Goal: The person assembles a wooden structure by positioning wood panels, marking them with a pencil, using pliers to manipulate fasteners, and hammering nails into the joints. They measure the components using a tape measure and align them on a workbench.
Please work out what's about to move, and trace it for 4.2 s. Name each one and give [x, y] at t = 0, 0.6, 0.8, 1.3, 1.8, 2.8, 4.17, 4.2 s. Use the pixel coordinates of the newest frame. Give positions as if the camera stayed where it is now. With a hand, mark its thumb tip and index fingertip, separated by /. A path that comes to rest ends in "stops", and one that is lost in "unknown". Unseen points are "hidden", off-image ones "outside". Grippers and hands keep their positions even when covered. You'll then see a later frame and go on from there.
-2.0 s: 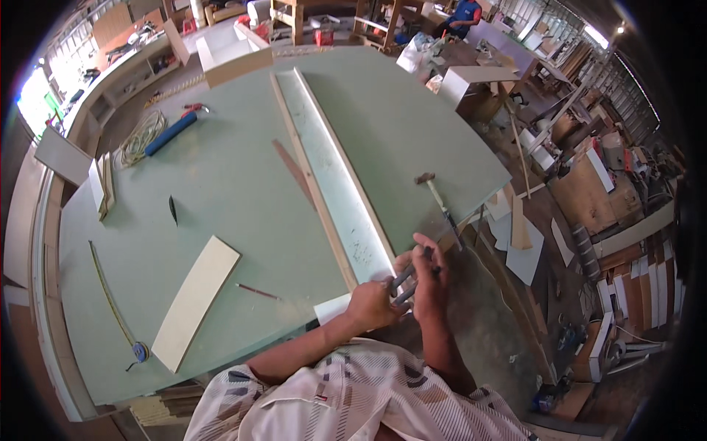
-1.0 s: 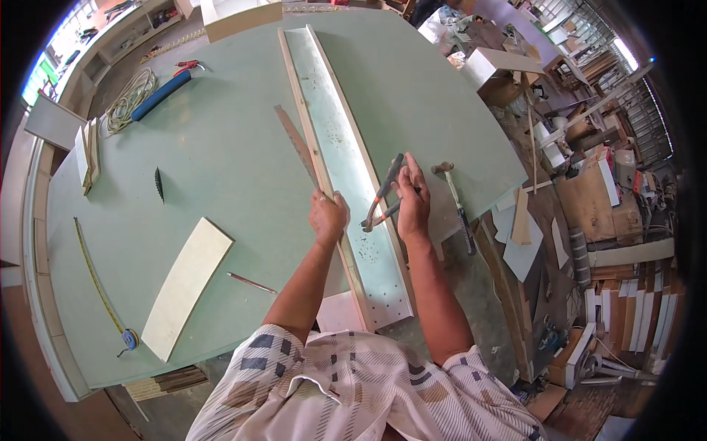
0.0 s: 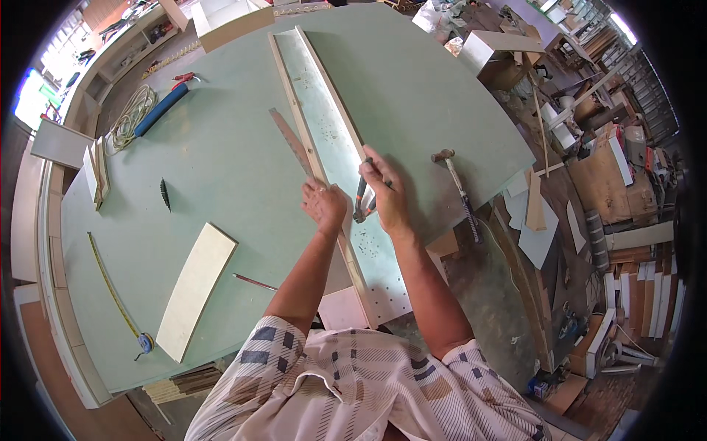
metal pincers with dark and orange handles: [363, 196] [382, 235] [373, 253] [374, 260] [384, 254] [398, 252] [382, 265] [383, 263]
left hand: [335, 183]/[312, 177] [349, 172]/[319, 160] [349, 172]/[319, 160] [349, 172]/[320, 159] [350, 171]/[322, 158] [351, 173]/[325, 159] [346, 177]/[321, 167] [346, 178]/[321, 168]
right hand: [368, 160]/[365, 147] [397, 250]/[392, 243] [370, 271]/[382, 261] [370, 288]/[390, 259] [384, 282]/[395, 258] [402, 260]/[405, 260] [378, 269]/[382, 273] [379, 268]/[384, 272]

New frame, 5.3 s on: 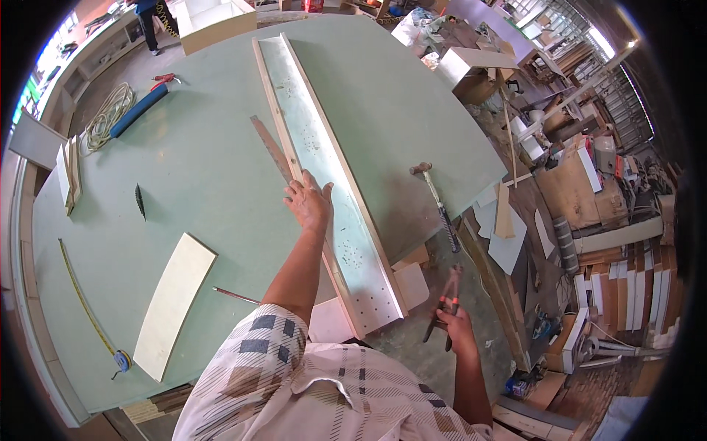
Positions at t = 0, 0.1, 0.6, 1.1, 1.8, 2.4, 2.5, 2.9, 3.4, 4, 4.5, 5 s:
metal pincers with dark and orange handles: [447, 303] [426, 293] [378, 238] [382, 234] [372, 240] [436, 315] [447, 312] [376, 289] [381, 255] [376, 250] [378, 254] [385, 290]
right hand: [439, 306]/[440, 297] [420, 300]/[418, 289] [390, 250]/[390, 246] [393, 236]/[401, 236] [382, 250]/[391, 252] [427, 323]/[424, 320] [439, 315]/[437, 309] [383, 304]/[382, 296] [383, 256]/[396, 244] [381, 261]/[383, 247] [382, 261]/[388, 254] [394, 297]/[393, 294]

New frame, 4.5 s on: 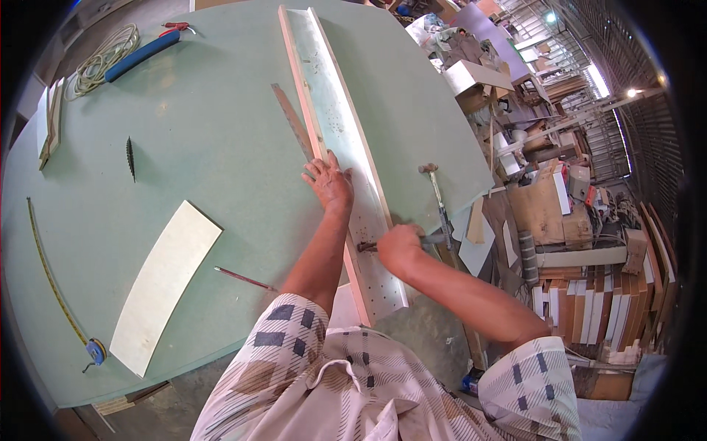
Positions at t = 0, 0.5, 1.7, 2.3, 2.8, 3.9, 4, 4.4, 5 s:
metal pincers with dark and orange handles: [391, 244] [391, 279] [392, 236] [389, 235] [387, 230] [375, 250] [374, 250] [378, 248] [373, 275]
right hand: [396, 251]/[400, 245] [400, 287]/[397, 284] [381, 248]/[379, 232] [379, 244]/[381, 234] [376, 240]/[376, 233] [372, 255]/[376, 238] [372, 255]/[374, 241] [385, 259]/[384, 250] [364, 269]/[367, 276]

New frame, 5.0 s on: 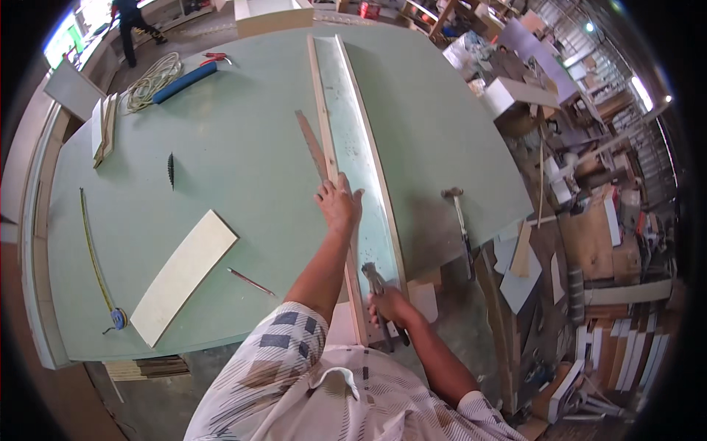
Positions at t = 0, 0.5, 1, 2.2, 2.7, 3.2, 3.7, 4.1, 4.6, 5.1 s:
metal pincers with dark and orange handles: [380, 298] [468, 332] [428, 273] [362, 84] [348, 83] [341, 100] [347, 95] [411, 123] [356, 86] [352, 79]
right hand: [370, 291]/[375, 298] [467, 320]/[463, 311] [425, 269]/[418, 270] [376, 96]/[374, 94] [363, 91]/[365, 90] [359, 112]/[361, 115] [361, 106]/[363, 109] [424, 119]/[417, 122] [370, 97]/[373, 95] [364, 87]/[365, 85]

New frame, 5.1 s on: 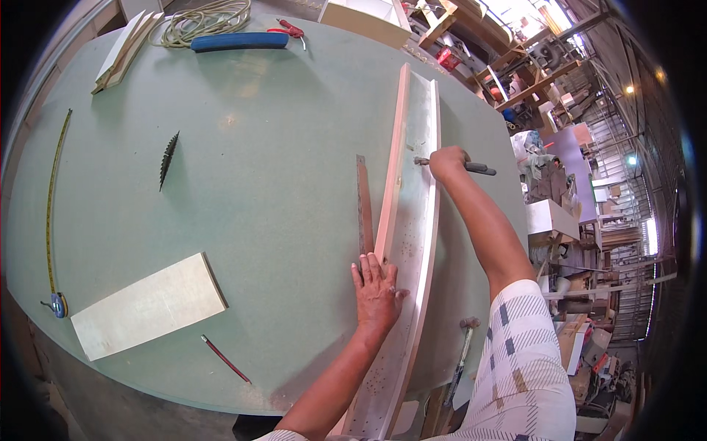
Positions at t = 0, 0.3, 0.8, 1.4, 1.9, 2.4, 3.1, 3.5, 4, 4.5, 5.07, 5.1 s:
metal pincers with dark and orange handles: [449, 164] [429, 178] [430, 183] [441, 172] [473, 281] [460, 365] [452, 372] hidden hidden hidden hidden hidden
left hand: [404, 288]/[390, 267] [404, 286]/[390, 265] [404, 290]/[388, 269] [404, 286]/[389, 265] [402, 283]/[388, 258] [331, 365]/[319, 345] [208, 416]/[206, 417] outside outside outside outside outside
right hand: [442, 167]/[443, 163] [432, 181]/[431, 181] [424, 185]/[422, 189] [438, 176]/[439, 182] [453, 258]/[449, 268] [457, 335]/[448, 339] [398, 289]/[397, 276] [204, 412]/[199, 407] [200, 399]/[205, 397] [186, 382]/[189, 383] [115, 307]/[119, 300] [116, 303]/[120, 296]

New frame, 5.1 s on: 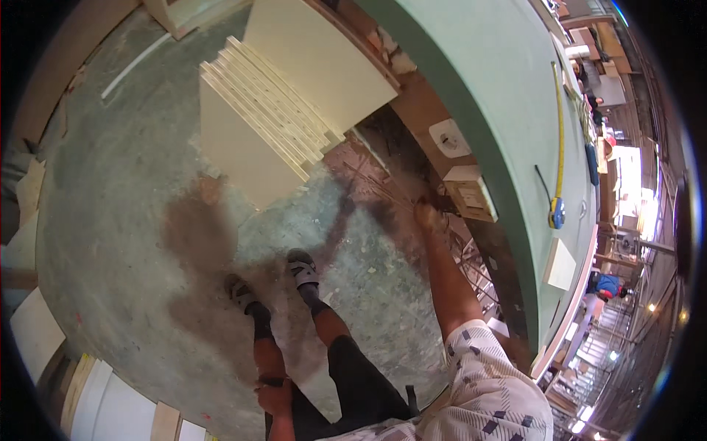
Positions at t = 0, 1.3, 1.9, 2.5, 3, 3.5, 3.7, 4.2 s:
small dark nail: hidden hidden [418, 164] [407, 179] [385, 209] [456, 279] [457, 363] [483, 411]
left hand: [294, 378]/[261, 380] [264, 370]/[232, 368] [264, 372]/[232, 373] [262, 372]/[233, 372] [263, 371]/[233, 371] [285, 341]/[266, 335] [367, 339]/[356, 328] [490, 412]/[485, 406]
right hand: [416, 194]/[420, 191] [414, 161]/[414, 157] [417, 165]/[419, 160] [414, 179]/[412, 170] [386, 215]/[385, 202] [459, 290]/[454, 276] [465, 371]/[457, 351] [481, 418]/[484, 406]

